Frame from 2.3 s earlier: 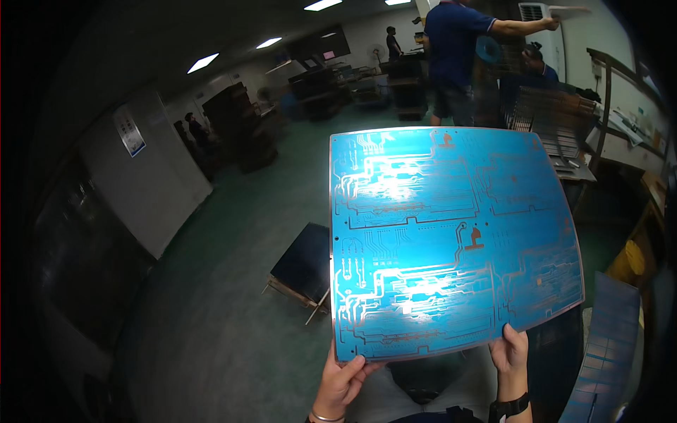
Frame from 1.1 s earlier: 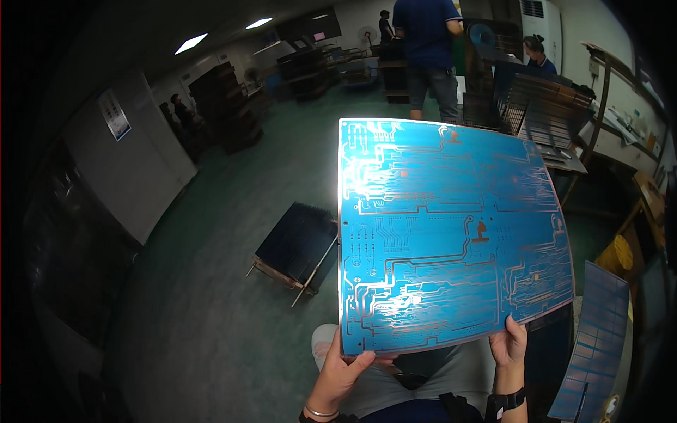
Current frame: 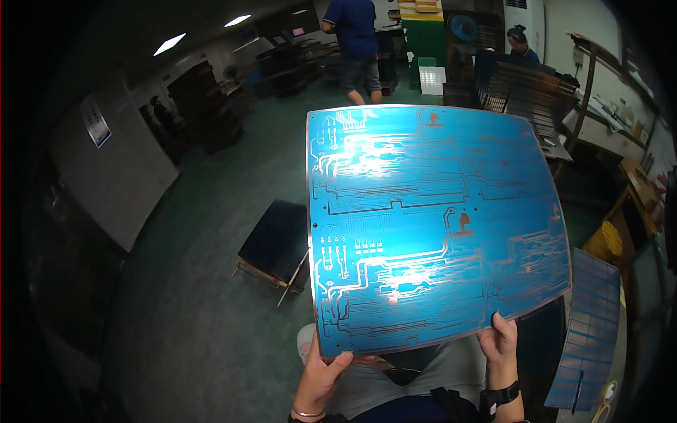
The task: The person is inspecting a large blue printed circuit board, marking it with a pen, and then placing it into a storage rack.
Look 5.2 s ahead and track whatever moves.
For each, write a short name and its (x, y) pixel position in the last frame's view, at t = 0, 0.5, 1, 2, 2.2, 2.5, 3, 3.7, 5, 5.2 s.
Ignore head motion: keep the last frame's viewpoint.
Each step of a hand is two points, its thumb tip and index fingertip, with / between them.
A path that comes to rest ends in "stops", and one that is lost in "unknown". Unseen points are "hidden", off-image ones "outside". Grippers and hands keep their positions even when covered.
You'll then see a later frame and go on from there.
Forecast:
large blue circuit board with long copper traces: (439, 222) (443, 222) (444, 222) (444, 222) (444, 223) (444, 222) (432, 223) (395, 232) (388, 236) (389, 237)
left hand: (353, 351)/(343, 323) (351, 349)/(337, 320) (349, 347)/(340, 319) (348, 350)/(340, 322) (349, 351)/(336, 322) (349, 351)/(335, 322) (367, 353)/(364, 325) (305, 350)/(304, 326) (285, 355)/(282, 330) (285, 355)/(279, 329)

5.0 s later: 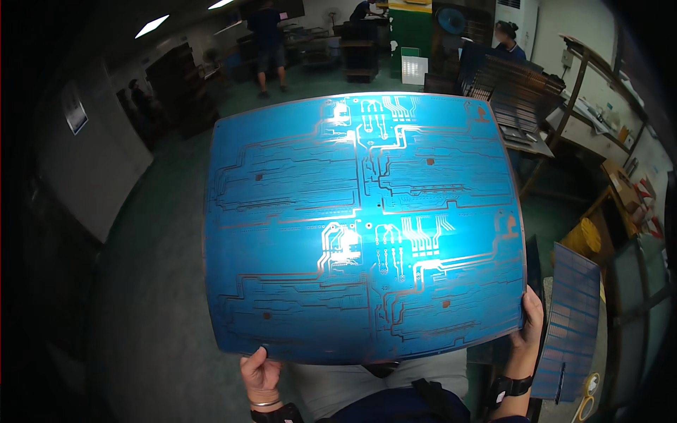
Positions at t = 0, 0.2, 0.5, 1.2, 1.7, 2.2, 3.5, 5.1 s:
large blue circuit board with long copper traces: (365, 222) (366, 224) (370, 225) (372, 229) (373, 228) (364, 236) (367, 239) hidden
left hand: (260, 349)/(255, 323) (259, 349)/(252, 321) (258, 347)/(251, 321) (247, 344)/(245, 320) (245, 343)/(244, 320) (281, 353)/(275, 330) (300, 353)/(293, 330) unknown
right hand: (528, 292)/(513, 282) (528, 293)/(512, 284) (528, 292)/(512, 284) (527, 297)/(506, 290) (523, 299)/(504, 292) (506, 281)/(491, 282) (511, 283)/(495, 285) unknown

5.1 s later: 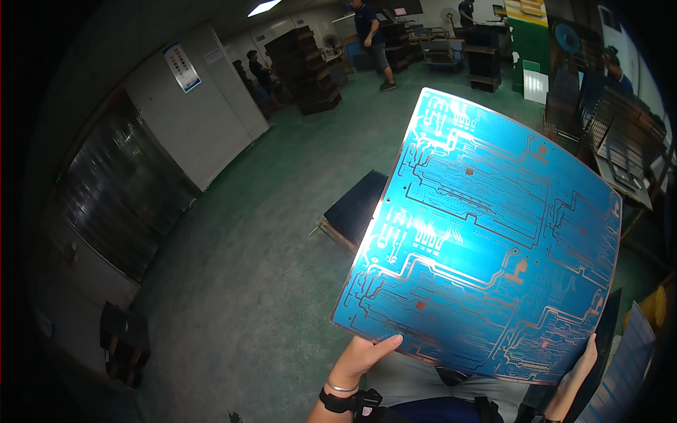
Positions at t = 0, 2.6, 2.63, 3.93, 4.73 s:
large blue circuit board with long copper traces: hidden (529, 282) (531, 283) (595, 301) (575, 335)

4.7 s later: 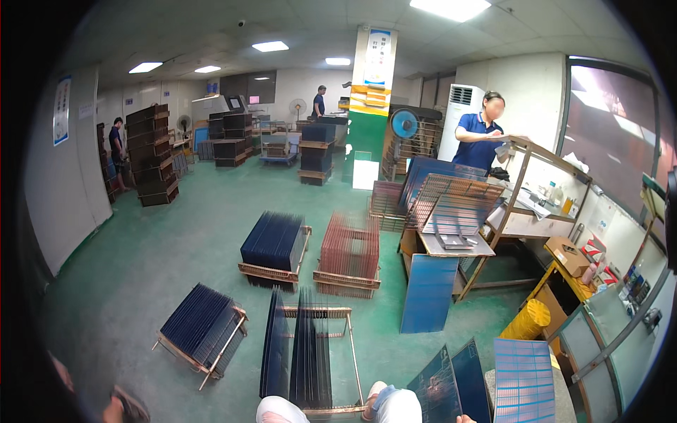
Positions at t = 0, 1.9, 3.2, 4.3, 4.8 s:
large blue circuit board with long copper traces: (437, 389) (454, 383) stops
large blue circuit board with dense traces and square copper pads: (271, 345) (271, 345) (269, 344) (271, 306) (329, 326)
right hand: (458, 416)/(458, 420) (461, 297)/(464, 271) (403, 391)/(402, 388) (420, 352)/(402, 348) (436, 376)/(427, 359)

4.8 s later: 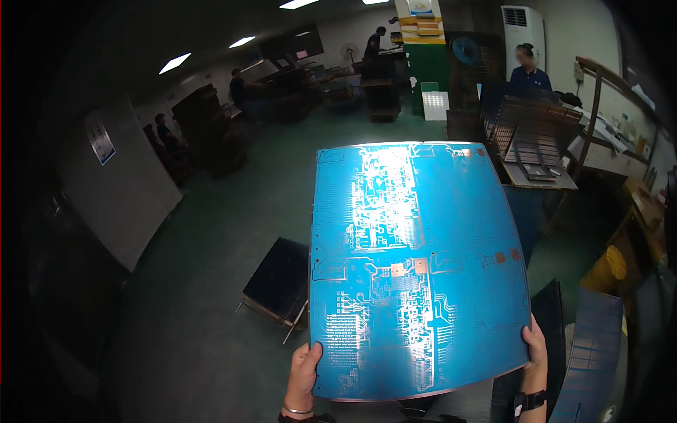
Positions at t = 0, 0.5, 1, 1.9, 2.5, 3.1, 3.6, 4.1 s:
large blue circuit board with dense traces and square copper pads: (421, 266) (424, 271) (420, 270) (414, 274) (432, 282) (419, 233) (413, 277) (413, 277)
left hand: (316, 343)/(331, 341) (308, 335)/(329, 341) (292, 338)/(311, 339) (287, 339)/(309, 343) (299, 340)/(318, 346) (348, 345)/(352, 329) (302, 340)/(307, 328) (277, 348)/(286, 338)
right hand: (526, 327)/(518, 305) (523, 333)/(515, 312) (539, 322)/(509, 313) (526, 327)/(504, 314) (525, 310)/(517, 309) (497, 319)/(489, 299) (547, 321)/(546, 301) (527, 340)/(526, 319)

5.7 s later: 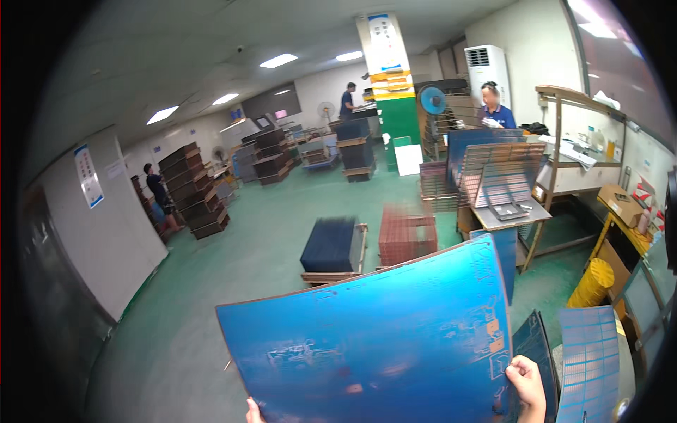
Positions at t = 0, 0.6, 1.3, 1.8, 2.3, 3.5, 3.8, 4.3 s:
large blue circuit board with dense traces and square copper pads: (376, 354) (395, 364) (407, 360) (416, 360) (405, 385) (399, 394) stops
left hand: (250, 400)/(266, 397) (277, 402)/(291, 397) (292, 405)/(310, 399) (302, 406)/(319, 398) (293, 381)/(284, 363) (302, 372)/(284, 354) stops
right hand: (503, 369)/(507, 370) (523, 355)/(523, 360) (532, 347)/(528, 348) (538, 350)/(534, 348) (527, 357)/(519, 360) (514, 356)/(507, 359) stops

